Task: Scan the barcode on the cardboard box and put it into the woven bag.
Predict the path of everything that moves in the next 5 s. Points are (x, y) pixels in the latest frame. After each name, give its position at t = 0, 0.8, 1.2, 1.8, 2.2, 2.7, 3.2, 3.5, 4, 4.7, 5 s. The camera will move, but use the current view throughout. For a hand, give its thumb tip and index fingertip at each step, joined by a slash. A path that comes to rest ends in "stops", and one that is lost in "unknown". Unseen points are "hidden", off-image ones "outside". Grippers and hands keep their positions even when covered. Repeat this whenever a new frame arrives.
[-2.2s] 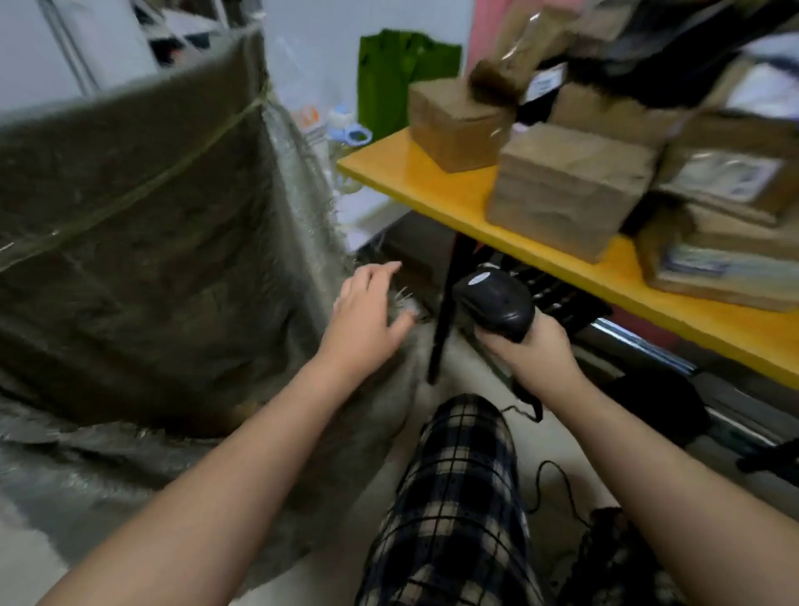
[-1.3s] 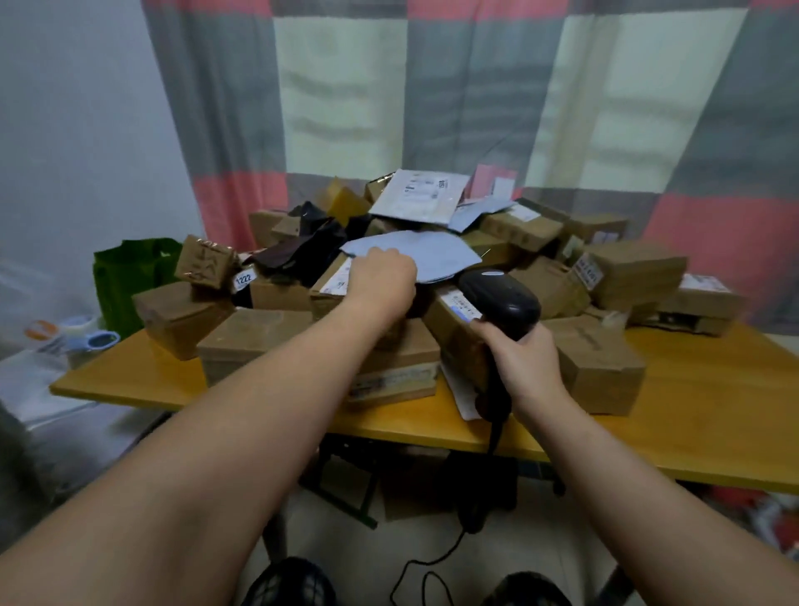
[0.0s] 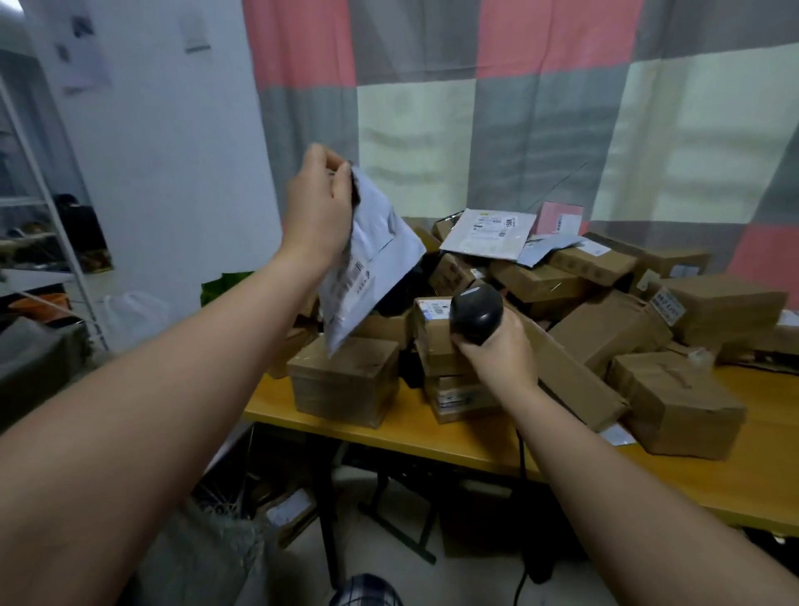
black barcode scanner: (476, 314) (486, 325) (508, 303) (519, 332) (518, 344) (489, 395) (453, 393) (317, 424) (190, 546) (282, 481) (381, 425)
grey plastic mailer labelled 060: (365, 256) (441, 416) (447, 422) (449, 418) (428, 419) (404, 396) (366, 403) (229, 454) outside hidden hidden
left hand: (341, 161)/(342, 172) (445, 343)/(429, 320) (454, 391)/(444, 370) (420, 343)/(388, 303) (424, 344)/(422, 349) (409, 330)/(409, 336) (376, 336)/(376, 338) (231, 404)/(233, 402) (40, 592)/(40, 602) (199, 509)/(196, 497) (320, 433)/(312, 411)
right hand: (452, 331)/(484, 303) (469, 370)/(468, 329) (471, 349)/(473, 323) (494, 373)/(501, 336) (488, 368)/(505, 335) (465, 421)/(475, 424) (425, 427)/(432, 400) (295, 463)/(301, 417) (174, 582)/(185, 559) (263, 512)/(275, 488) (362, 456)/(370, 428)

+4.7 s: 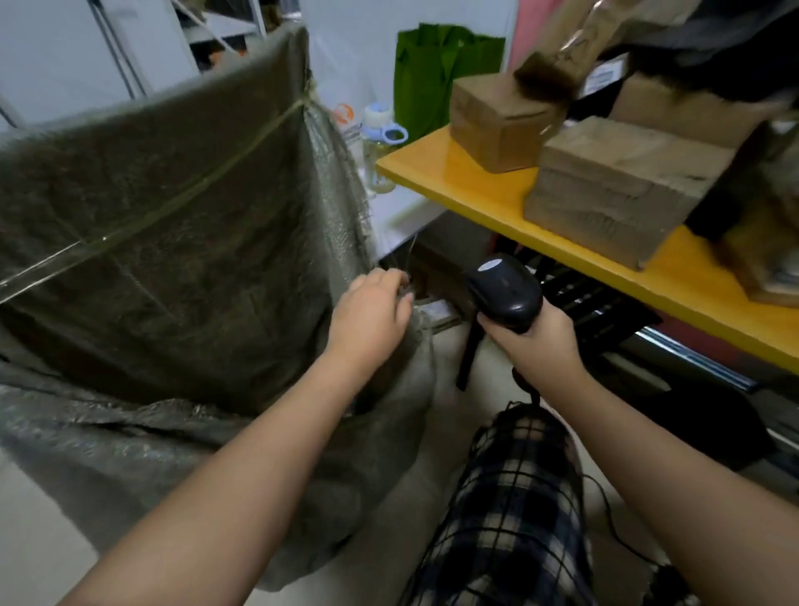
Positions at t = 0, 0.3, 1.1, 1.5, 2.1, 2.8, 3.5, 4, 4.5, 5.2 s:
black barcode scanner: (506, 294) (718, 271) outside outside outside outside (440, 303) (402, 323) (449, 308) outside
cardboard box with white and blue label: outside outside outside outside outside outside (326, 291) (310, 325) hidden hidden
left hand: (409, 290)/(403, 276) (588, 253)/(576, 221) outside outside outside outside (325, 308)/(263, 267) (328, 342)/(291, 318) (369, 321)/(354, 294) (674, 283)/(680, 173)
right hand: (476, 317)/(497, 297) (659, 304)/(697, 270) outside outside outside outside (419, 336)/(431, 307) (390, 345)/(402, 336) (432, 326)/(447, 315) outside

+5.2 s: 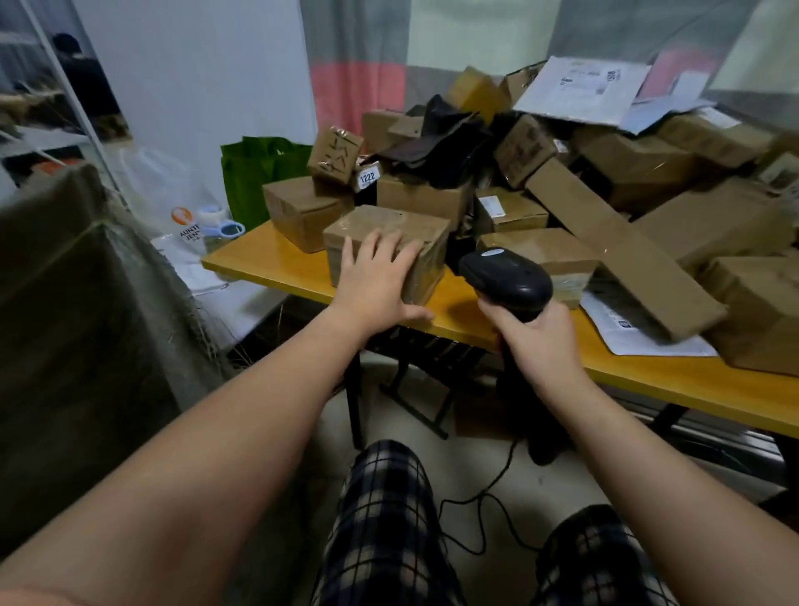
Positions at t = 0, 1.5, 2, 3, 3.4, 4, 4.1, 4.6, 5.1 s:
black barcode scanner: (507, 284) (503, 279) (527, 302) (487, 306) (295, 405) (182, 488) (186, 495) (190, 503) (282, 379)
cardboard box with handwritten 4-2-1 label: (387, 252) (415, 259) (434, 258) (395, 268) (175, 392) outside outside outside hidden
left hand: (434, 315)/(417, 239) (404, 254)/(380, 213) (429, 241)/(405, 215) (398, 299)/(347, 241) (181, 432)/(102, 398) outside outside outside (213, 420)/(197, 388)
right hand: (478, 300)/(490, 282) (475, 302)/(488, 269) (497, 320)/(508, 311) (456, 334)/(465, 315) (287, 437)/(292, 413) (185, 520)/(192, 492) (186, 530)/(190, 494) (186, 538)/(197, 510) (270, 408)/(282, 387)

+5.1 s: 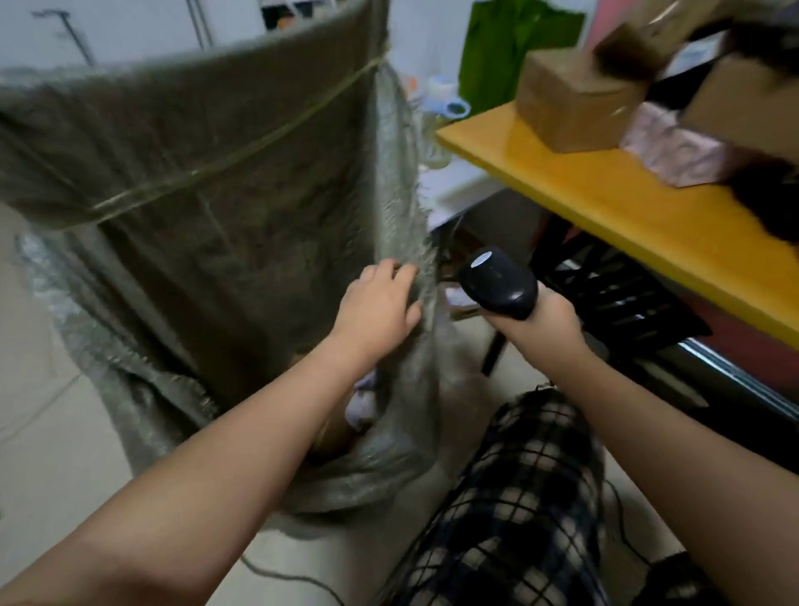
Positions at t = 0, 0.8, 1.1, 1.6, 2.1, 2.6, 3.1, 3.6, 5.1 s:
black barcode scanner: (499, 285) outside outside outside outside outside outside outside (401, 325)
small taped cardboard box labelled 070: hidden outside (775, 289) (734, 273) (762, 260) (793, 254) (761, 252) (771, 237) (346, 379)
left hand: (421, 299)/(412, 264) outside outside outside outside outside outside outside (348, 368)/(317, 334)
right hand: (478, 309)/(497, 293) outside outside outside outside outside outside outside (388, 344)/(400, 330)

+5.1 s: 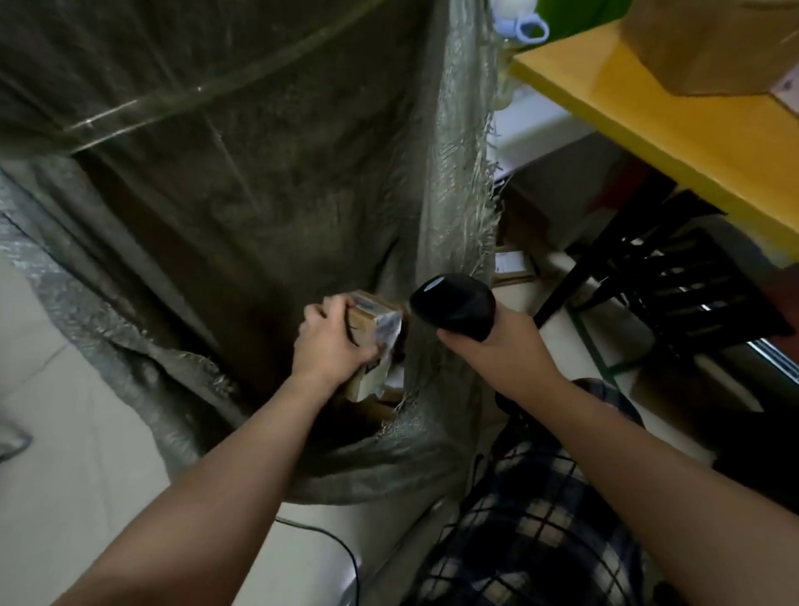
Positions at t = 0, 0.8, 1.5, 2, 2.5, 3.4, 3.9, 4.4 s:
black barcode scanner: (453, 307) (736, 211) outside outside hidden outside hidden hidden
left hand: (380, 344)/(347, 301) (590, 232)/(578, 183) outside outside unknown
right hand: (436, 329)/(450, 313) (684, 227)/(701, 239) outside outside unknown

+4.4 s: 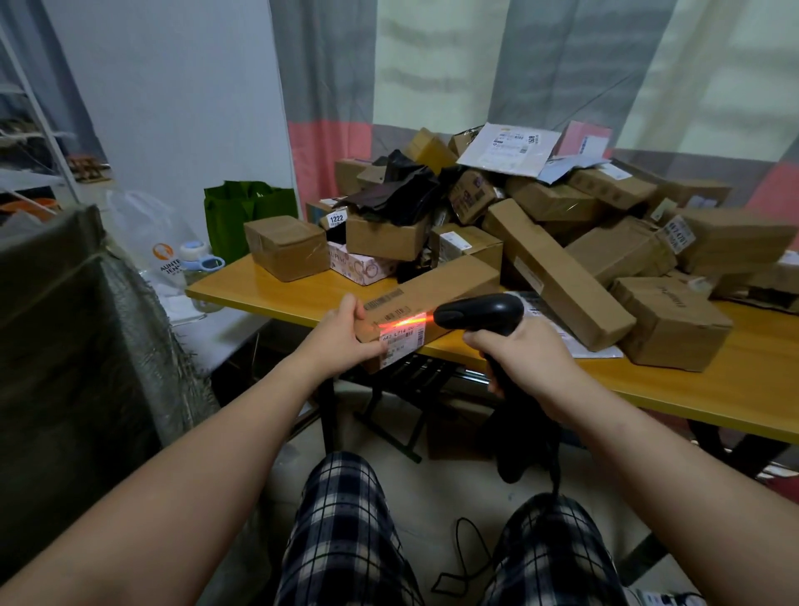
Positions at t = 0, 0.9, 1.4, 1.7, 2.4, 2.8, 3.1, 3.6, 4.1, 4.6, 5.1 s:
black barcode scanner: (482, 316) (492, 283) (386, 300) (232, 359) (180, 443) (233, 423) (308, 381) (490, 313) (615, 287) (637, 285) (576, 291)
long cardboard box with handwritten end: (424, 309) (361, 211) (288, 224) (135, 344) (121, 507) (84, 581) (84, 581) hidden hidden hidden hidden
long narrow cardboard box: (558, 274) (558, 274) (558, 274) (558, 274) (558, 274) (558, 274) (558, 274) (558, 274) (537, 265) (529, 261) (503, 269)
left hand: (389, 345)/(363, 316) (369, 289)/(329, 280) (298, 328)/(254, 310) (151, 447)/(83, 434) (116, 538)/(55, 551) (156, 502)/(122, 479) (230, 410)/(205, 376) (425, 335)/(412, 299) (571, 278)/(550, 288) (536, 265)/(533, 270) (504, 288)/(490, 276)
right hand: (463, 334)/(471, 351) (464, 296)/(465, 310) (364, 323)/(369, 331) (219, 383)/(228, 384) (170, 463)/(192, 463) (226, 442)/(239, 443) (296, 398)/(307, 398) (470, 327)/(482, 335) (595, 305)/(599, 292) (597, 302)/(612, 277) (528, 308)/(542, 285)

